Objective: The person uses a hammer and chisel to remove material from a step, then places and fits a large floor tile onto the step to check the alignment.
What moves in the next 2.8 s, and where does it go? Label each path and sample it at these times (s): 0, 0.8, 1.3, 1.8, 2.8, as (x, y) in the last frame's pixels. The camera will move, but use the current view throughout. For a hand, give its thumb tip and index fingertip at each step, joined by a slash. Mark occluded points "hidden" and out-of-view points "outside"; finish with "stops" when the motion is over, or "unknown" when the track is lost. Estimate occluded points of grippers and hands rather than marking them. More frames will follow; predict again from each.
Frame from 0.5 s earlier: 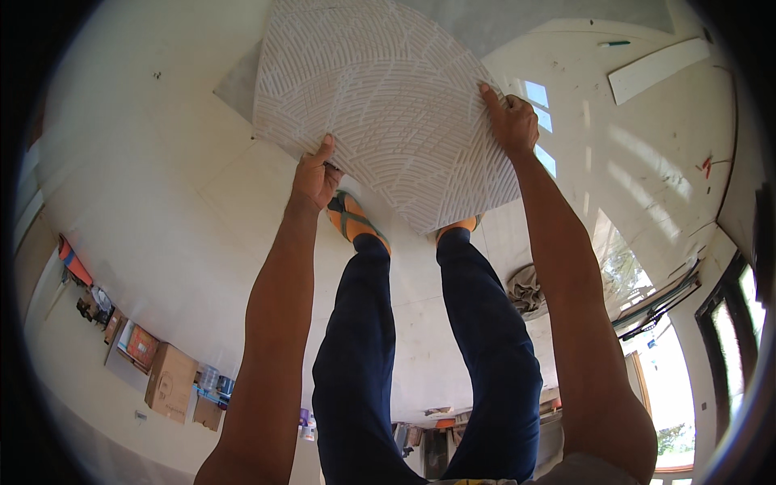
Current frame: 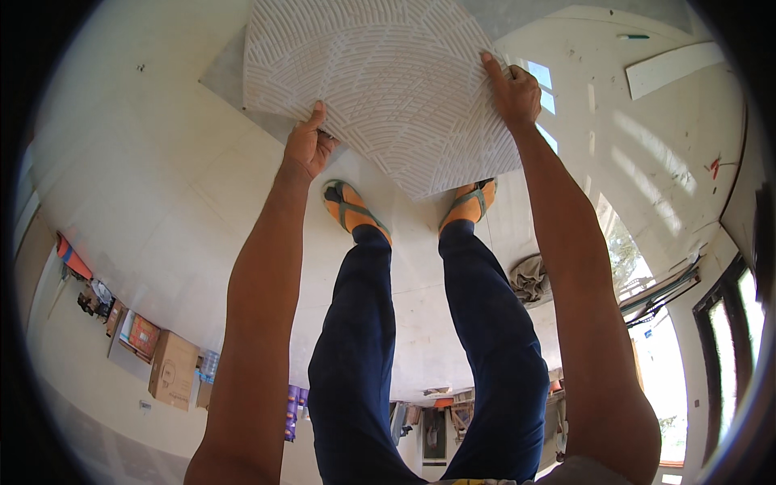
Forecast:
large tile with ridged back: (382, 79) (385, 67) (380, 57) (386, 56) (405, 100)
left hand: (322, 101)/(332, 101) (325, 96)/(318, 109) (304, 81)/(300, 97) (305, 84)/(300, 94) (254, 320)/(255, 282)
right hand: (483, 59)/(503, 79) (474, 57)/(485, 73) (456, 42)/(489, 60) (454, 33)/(498, 51) (382, 389)/(385, 385)

